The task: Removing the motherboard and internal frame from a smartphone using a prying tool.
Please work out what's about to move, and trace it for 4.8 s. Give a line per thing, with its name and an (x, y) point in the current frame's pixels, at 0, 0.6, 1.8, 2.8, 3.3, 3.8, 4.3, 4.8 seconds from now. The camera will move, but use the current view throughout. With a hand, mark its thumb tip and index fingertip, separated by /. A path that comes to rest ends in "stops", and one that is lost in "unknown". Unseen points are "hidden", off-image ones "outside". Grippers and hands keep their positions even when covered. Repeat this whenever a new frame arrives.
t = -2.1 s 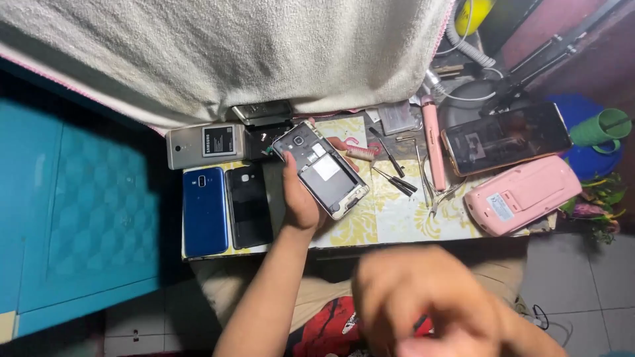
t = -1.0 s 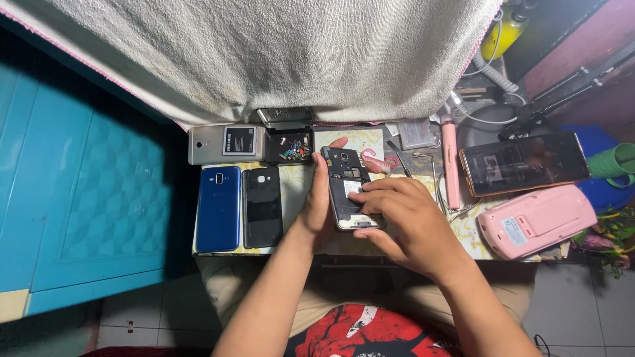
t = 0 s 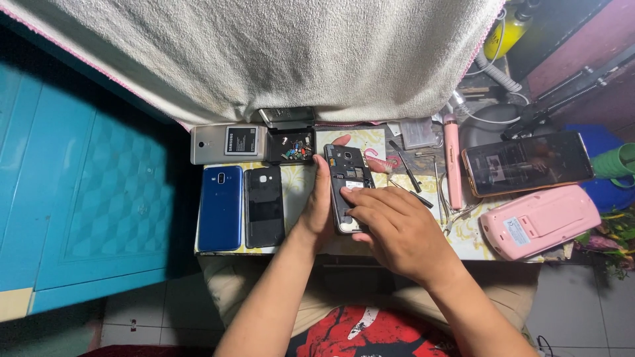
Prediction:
smartphone with back cover removed: (350, 187) (355, 187) (347, 183) (350, 184) (349, 184) (346, 177) (340, 171) (335, 172)
left hand: (312, 157)/(348, 140) (311, 163)/(340, 130) (311, 155)/(341, 133) (317, 154)/(349, 137) (319, 156)/(348, 137) (328, 170)/(360, 152) (352, 191)/(317, 145) (351, 195)/(313, 145)
right hand: (347, 236)/(348, 210) (344, 230)/(346, 176) (331, 230)/(343, 212) (331, 229)/(347, 207) (331, 229)/(346, 205) (350, 222)/(354, 201) (367, 206)/(364, 201) (367, 205)/(366, 201)

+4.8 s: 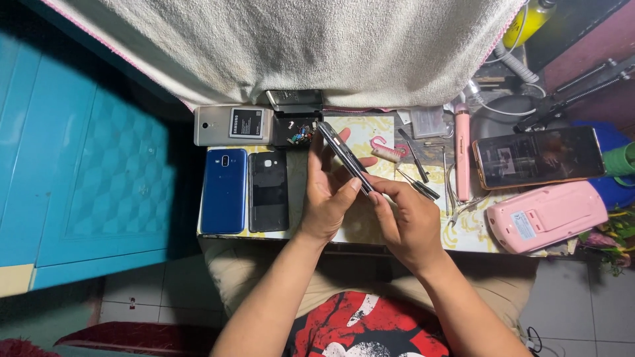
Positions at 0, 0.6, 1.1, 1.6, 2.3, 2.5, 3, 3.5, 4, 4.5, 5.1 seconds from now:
smartphone with back cover removed: (345, 160) (346, 161) (342, 159) (340, 158) (336, 160) (338, 161) (339, 167) (335, 160) (342, 173) (353, 176) (381, 175)
left hand: (362, 184)/(324, 131) (359, 182)/(323, 132) (348, 172)/(326, 133) (344, 167)/(327, 134) (339, 166)/(346, 145) (336, 164)/(361, 152) (307, 145)/(359, 138) (302, 135)/(350, 133) (317, 160)/(352, 147) (331, 156)/(364, 143) (394, 176)/(401, 155)
right hand: (377, 194)/(376, 190) (372, 192)/(370, 174) (370, 193)/(364, 171) (367, 190)/(356, 173) (363, 198)/(348, 190) (358, 204)/(340, 198) (362, 219)/(344, 199) (350, 169)/(341, 147) (352, 164)/(353, 158) (366, 167)/(365, 163) (388, 182)/(412, 158)

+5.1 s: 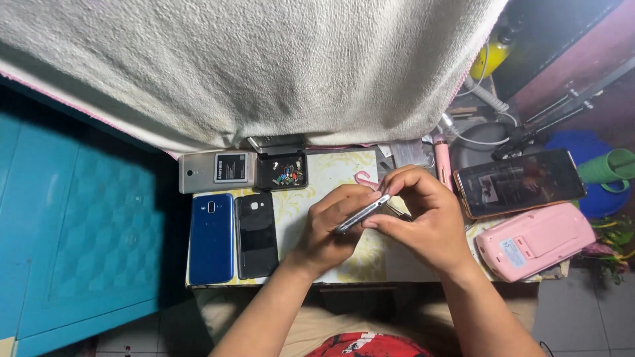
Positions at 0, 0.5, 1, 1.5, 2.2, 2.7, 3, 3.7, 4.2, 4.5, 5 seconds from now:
smartphone with back cover removed: (361, 214) (358, 220) (360, 228) (359, 230) (359, 224) (339, 215) (317, 213) (331, 213) (337, 212) stops
left hand: (374, 215)/(378, 195) (363, 211)/(376, 200) (371, 217)/(373, 205) (376, 215)/(371, 204) (374, 212)/(369, 200) (350, 200)/(348, 190) (325, 201)/(319, 179) (333, 208)/(322, 179) (335, 210)/(328, 181) (336, 211)/(330, 181) (338, 209)/(333, 179)
right hand: (369, 220)/(391, 194) (368, 249)/(394, 217) (361, 244)/(390, 213) (358, 251)/(389, 217) (358, 243)/(393, 219) (408, 200)/(425, 186) (425, 219)/(423, 216) (419, 192)/(418, 195) (416, 185)/(418, 189) (392, 166)/(398, 170) (393, 162)/(396, 167)

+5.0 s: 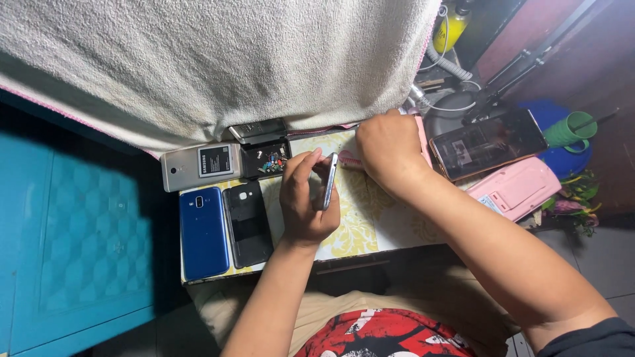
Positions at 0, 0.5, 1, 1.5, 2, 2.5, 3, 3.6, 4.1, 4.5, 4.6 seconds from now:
smartphone with back cover removed: (328, 180) (333, 187) (301, 171) (347, 190) (340, 173) (317, 169) (319, 171) (320, 169) (324, 173) (315, 171) (313, 171)
thin black prying tool: hidden hidden hidden (419, 164) (419, 176) (381, 197) (373, 201) (377, 190) (385, 185) hidden hidden
left hand: (328, 179)/(319, 148) (332, 181)/(324, 152) (312, 170)/(325, 155) (348, 172)/(348, 159) (330, 174)/(330, 142) (338, 173)/(303, 149) (346, 175)/(299, 145) (354, 179)/(308, 142) (359, 177)/(294, 148) (349, 177)/(286, 158) (349, 176)/(288, 159)
right hand: (375, 138)/(377, 142) (381, 160)/(381, 148) (359, 167)/(348, 154) (404, 167)/(403, 169) (405, 173)/(408, 178) (368, 186)/(359, 181) (359, 191)/(354, 172) (364, 186)/(357, 166) (371, 172)/(366, 149) (329, 173)/(330, 166) (330, 175)/(330, 166)

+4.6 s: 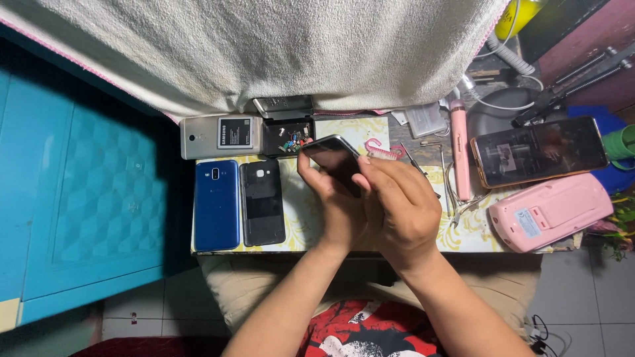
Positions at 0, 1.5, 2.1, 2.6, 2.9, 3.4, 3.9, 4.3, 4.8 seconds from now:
smartphone with back cover removed: (337, 164) (338, 172) (336, 166) (330, 166) (331, 171) (342, 175) (343, 175) (350, 178) (357, 178)
thin black prying tool: hidden hidden hidden hidden hidden (403, 173) (403, 170) (405, 158) (414, 164)
left hand: (376, 174)/(311, 144) (387, 185)/(330, 161) (369, 185)/(319, 157) (319, 170)/(319, 175) (316, 168)/(322, 187) (384, 192)/(337, 173) (358, 185)/(340, 177) (360, 191)/(338, 135) (356, 176)/(377, 160)
right hand: (357, 172)/(359, 163) (373, 169)/(372, 178) (361, 184)/(359, 177) (351, 178)/(353, 173) (361, 169)/(365, 166) (372, 170)/(374, 171) (371, 170)/(374, 171) (425, 165)/(406, 158) (417, 173)/(418, 160)

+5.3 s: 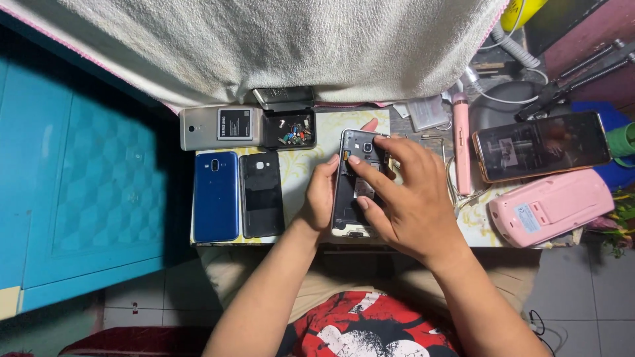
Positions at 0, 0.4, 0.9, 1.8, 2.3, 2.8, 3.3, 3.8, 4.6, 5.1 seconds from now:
smartphone with back cover removed: (359, 183) (361, 182) (360, 180) (350, 160) (335, 162) (350, 162) (353, 162) (350, 170) (339, 162) (339, 164)
left hand: (341, 151)/(370, 143) (343, 155)/(380, 129) (344, 154)/(382, 140) (374, 161)/(375, 137) (324, 141)/(340, 131) (293, 123)/(359, 116) (315, 118)/(368, 112) (322, 160)/(346, 109) (296, 142)/(345, 115) (288, 142)/(327, 102)
right hand: (360, 196)/(351, 160) (353, 195)/(353, 155) (353, 193)/(352, 156) (384, 175)/(393, 170) (374, 180)/(374, 175) (363, 151)/(362, 137) (362, 155)/(366, 145) (374, 181)/(391, 153) (340, 220)/(339, 202) (336, 226)/(345, 201)

